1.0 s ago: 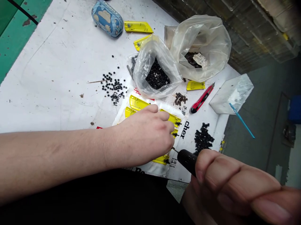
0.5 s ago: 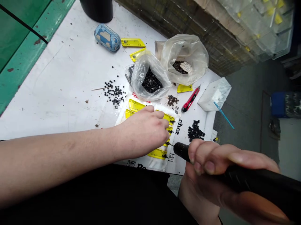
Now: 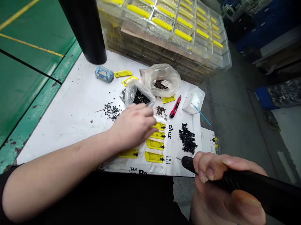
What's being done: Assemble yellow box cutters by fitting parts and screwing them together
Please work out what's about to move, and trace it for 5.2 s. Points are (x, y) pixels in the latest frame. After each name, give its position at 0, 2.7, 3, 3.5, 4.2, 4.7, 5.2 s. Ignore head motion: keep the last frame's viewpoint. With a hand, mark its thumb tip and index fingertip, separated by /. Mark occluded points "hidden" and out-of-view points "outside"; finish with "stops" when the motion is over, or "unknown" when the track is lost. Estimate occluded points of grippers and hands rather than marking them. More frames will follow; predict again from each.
black electric screwdriver: hidden (226, 190) (197, 179) (183, 173) (180, 173) (180, 167) (184, 172)
left hand: (157, 129)/(150, 126) (166, 166)/(164, 160) (157, 156)/(151, 156) (155, 154)/(152, 157) stops
right hand: (253, 203)/(228, 165) outside/(256, 189) (227, 206)/(202, 168) (200, 177)/(189, 168) (211, 216)/(196, 196) (206, 199)/(194, 185) (215, 204)/(206, 193)

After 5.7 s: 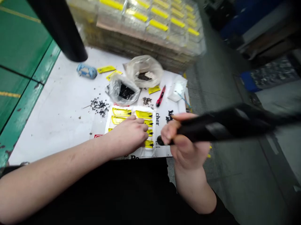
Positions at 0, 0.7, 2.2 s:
yellow cutter body with slider: (148, 123) (148, 123) (140, 125)
left hand: (145, 140)/(140, 141) (108, 141)/(108, 140) (110, 141)/(110, 141)
right hand: (171, 136)/(174, 116) (139, 140)/(139, 135) (143, 123)/(139, 120)

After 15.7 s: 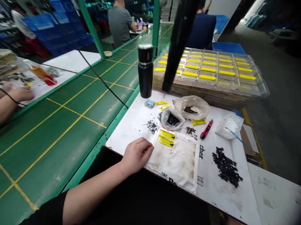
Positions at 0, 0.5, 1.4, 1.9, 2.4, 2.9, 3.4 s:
left hand: (152, 148)/(153, 150) (149, 143)/(152, 143) (148, 149)/(148, 148) stops

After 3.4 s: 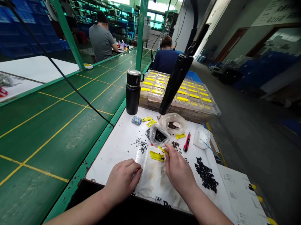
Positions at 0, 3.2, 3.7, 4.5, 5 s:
yellow cutter cover shell: hidden hidden (212, 104) (212, 108) (206, 107)
left hand: (140, 169)/(141, 172) (156, 145)/(153, 134) (155, 138)/(157, 139) (164, 139)/(164, 140) (164, 139)/(163, 142)

